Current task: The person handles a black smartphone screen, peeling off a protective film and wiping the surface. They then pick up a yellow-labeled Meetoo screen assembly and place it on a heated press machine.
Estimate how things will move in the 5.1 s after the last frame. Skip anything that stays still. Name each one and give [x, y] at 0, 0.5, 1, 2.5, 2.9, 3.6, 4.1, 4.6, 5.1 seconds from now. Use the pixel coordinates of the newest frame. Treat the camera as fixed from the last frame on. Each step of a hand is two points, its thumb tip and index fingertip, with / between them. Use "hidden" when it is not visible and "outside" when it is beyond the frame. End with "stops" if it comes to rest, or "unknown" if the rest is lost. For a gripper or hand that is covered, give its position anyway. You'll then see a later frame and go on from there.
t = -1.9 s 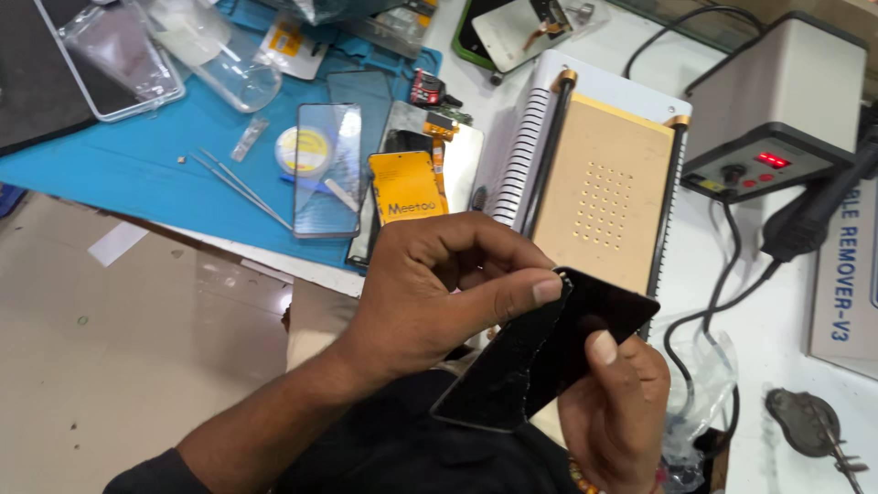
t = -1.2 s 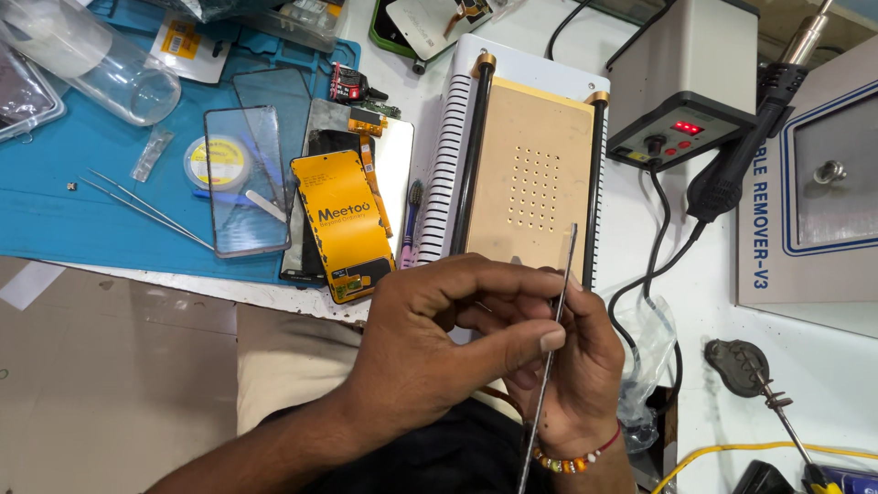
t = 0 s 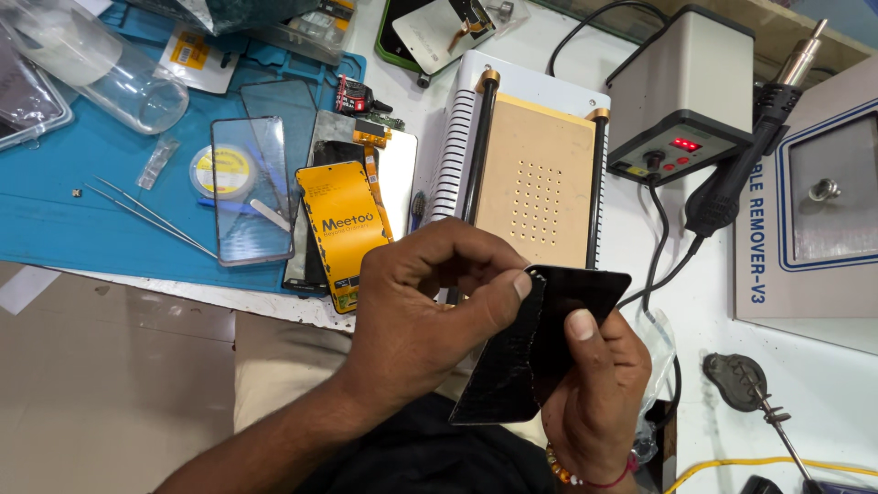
black smartphone screen: [538, 343] [471, 341] [369, 265] [432, 352] [431, 355] [426, 354] [416, 359] [411, 344] [412, 341]
small white wipe: hidden [527, 309] [626, 245] hidden hidden hidden hidden hidden hidden
left hand: [519, 287]/[512, 274] [397, 248]/[509, 227] [229, 177]/[339, 141] [360, 227]/[499, 243] [362, 232]/[488, 238] [320, 233]/[496, 242] [303, 226]/[502, 234] [282, 200]/[497, 204] [286, 194]/[504, 200]
right hand: [585, 314]/[556, 290] [495, 305]/[480, 284] [624, 243]/[635, 220] [392, 430]/[411, 283] [393, 406]/[414, 262] [400, 419]/[410, 277] [392, 443]/[393, 318] [375, 433]/[389, 297] [374, 432]/[393, 299]

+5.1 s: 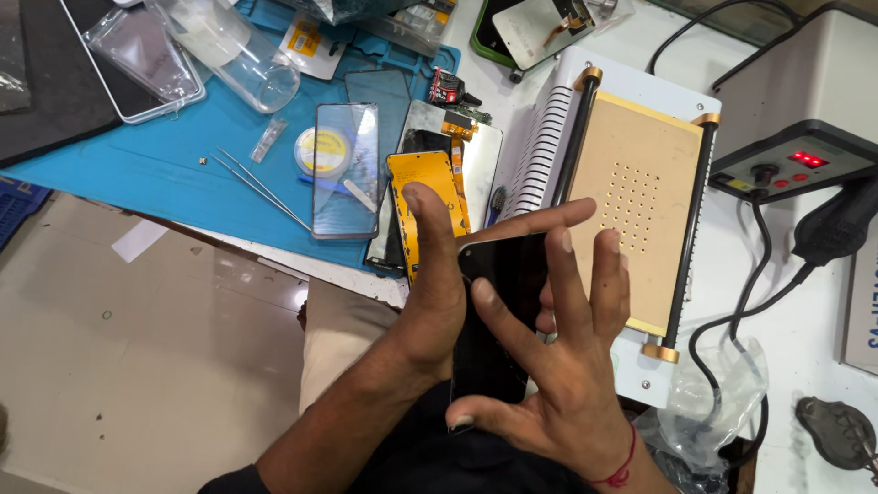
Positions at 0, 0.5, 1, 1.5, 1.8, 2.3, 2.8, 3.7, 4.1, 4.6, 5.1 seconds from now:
black smartphone screen: [494, 336] [496, 327] [521, 333] [579, 324] [586, 330] [588, 336] [594, 333] [571, 326] [554, 327] [553, 321] [565, 319]
left hand: [397, 182]/[596, 207] [397, 191]/[580, 210] [469, 162]/[617, 214] [576, 256]/[580, 269] [562, 280]/[591, 263] [570, 281]/[579, 285] [590, 291]/[565, 307] [574, 303]/[596, 273] [586, 316]/[611, 268] [591, 302]/[580, 272] [558, 291]/[547, 279]
right hand: [444, 419]/[474, 293] [465, 397]/[508, 270] [560, 315]/[563, 292] [633, 306]/[599, 341] [645, 310]/[601, 333] [647, 310]/[607, 326] [648, 317]/[613, 323] [673, 305]/[640, 296] [631, 304]/[599, 327] [624, 310]/[594, 307] [637, 313]/[607, 334]

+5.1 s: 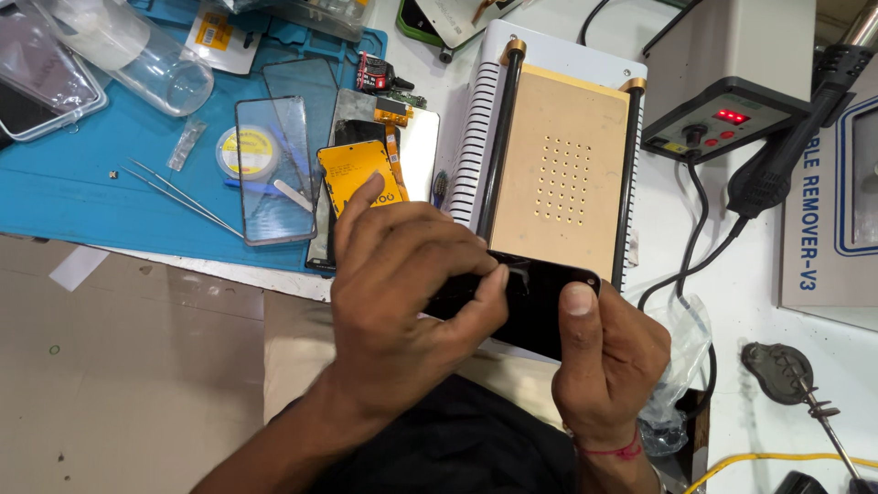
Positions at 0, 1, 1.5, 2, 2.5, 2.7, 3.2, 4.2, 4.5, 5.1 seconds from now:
black smartphone screen: [508, 302] [491, 340] [499, 313] [554, 218] [513, 218] [511, 216] [493, 200] [510, 202] [500, 198] [422, 183]
strip of clear film: hidden hidden hidden hidden [514, 227] [528, 248] [527, 308] [507, 316] [523, 330] [617, 328]
left hand: [497, 275]/[481, 263] [430, 222]/[507, 234] [459, 229]/[553, 303] [501, 194]/[595, 179] [455, 189]/[548, 161] [455, 190]/[530, 168] [419, 198]/[517, 164] [431, 222]/[533, 153] [412, 194]/[526, 178] [296, 136]/[488, 155]
right hand: [577, 289]/[554, 312] [533, 268]/[527, 228] [545, 214]/[535, 166] [533, 220]/[580, 187] [521, 243]/[556, 235] [545, 253]/[571, 251] [610, 354]/[574, 202] [583, 374]/[549, 369] [623, 393]/[589, 369] [652, 350]/[573, 290]

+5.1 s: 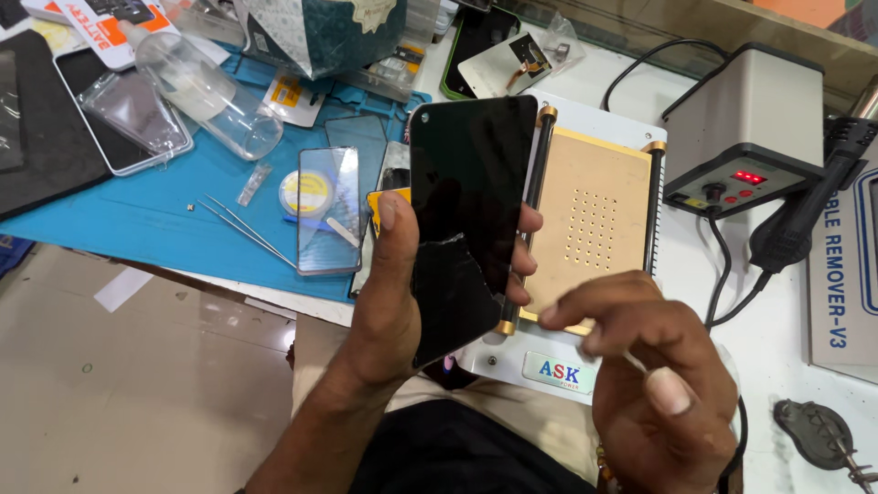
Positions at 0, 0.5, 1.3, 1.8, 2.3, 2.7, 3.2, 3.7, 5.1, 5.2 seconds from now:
black smartphone screen: [466, 231] [447, 233] [456, 235] [453, 236] [436, 230] [437, 227] [523, 270] [540, 255] [521, 253] [515, 253]
strip of clear film: [631, 360] [580, 310] [581, 312] [652, 303] [715, 295] hidden hidden hidden hidden hidden
strip of clear film: hidden hidden hidden hidden hidden hidden hidden [543, 273] [501, 299] [503, 300]
left hand: [376, 193]/[519, 210] [365, 198]/[499, 199] [373, 192]/[507, 217] [371, 190]/[503, 206] [351, 185]/[484, 200] [355, 194]/[481, 209] [463, 252]/[550, 226] [512, 282]/[554, 220] [463, 261]/[532, 224] [459, 258]/[524, 221]
right hand: [662, 377]/[592, 326] [592, 331]/[584, 317] [583, 323]/[584, 312] [692, 324]/[639, 358] [718, 295]/[727, 269] [782, 275]/[773, 257] [531, 303]/[551, 281] [527, 293]/[548, 278] [500, 332]/[539, 254] [503, 324]/[522, 265]

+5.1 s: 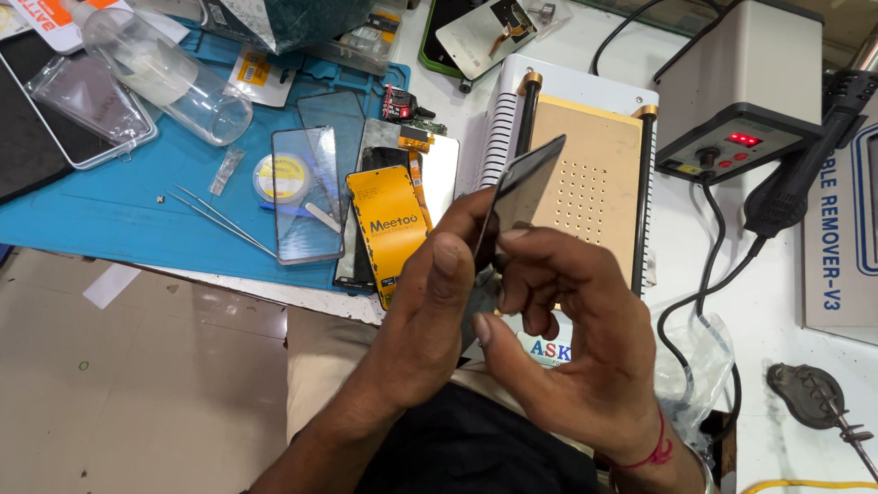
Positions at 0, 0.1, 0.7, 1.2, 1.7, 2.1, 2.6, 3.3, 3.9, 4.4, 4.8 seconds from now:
black smartphone screen: [505, 236] [499, 236] [498, 232] [505, 234] [502, 224] [410, 194] [434, 215] [442, 215] [439, 201] [440, 194] [453, 206]
strip of clear film: [486, 285] [488, 285] [486, 301] [497, 332] [491, 303] [487, 328] [567, 289] [647, 304] [699, 314] [720, 305] hidden
left hand: [438, 249]/[517, 203] [435, 245]/[509, 200] [435, 244]/[504, 189] [432, 236]/[510, 186] [437, 247]/[503, 171] [316, 185]/[462, 186] [341, 190]/[487, 191] [349, 173]/[493, 190] [360, 180]/[485, 181] [377, 175]/[474, 185] [361, 158]/[506, 181]
right hand: [487, 320]/[524, 235] [490, 311]/[506, 249] [525, 354]/[513, 339] [551, 383]/[541, 383] [479, 337]/[559, 264] [491, 347]/[495, 322] [555, 311]/[583, 270] [572, 368]/[604, 380] [696, 328]/[708, 321] [711, 328]/[746, 290] [752, 313]/[738, 320]

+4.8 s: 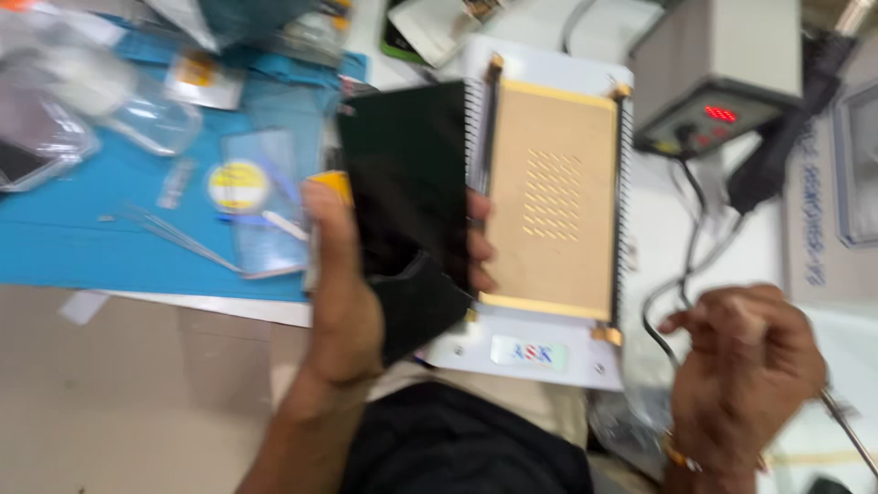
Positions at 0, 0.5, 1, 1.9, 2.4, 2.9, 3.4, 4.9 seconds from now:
black smartphone screen: [409, 220] [406, 246] [406, 251] [411, 245] [415, 246] [423, 241] [424, 218] [394, 224]
left hand: [299, 175]/[467, 187] [287, 180]/[459, 186] [286, 187]/[460, 183] [301, 186]/[462, 185] [316, 181]/[471, 180] [321, 183]/[474, 186] [329, 172]/[466, 176] [301, 194]/[440, 192]
right hand: [732, 310]/[719, 316] [743, 283]/[728, 298] [700, 280]/[704, 277] [709, 275]/[714, 269] [707, 273]/[720, 264] [715, 278]/[716, 264] [565, 276]/[579, 269] [458, 289]/[461, 275]

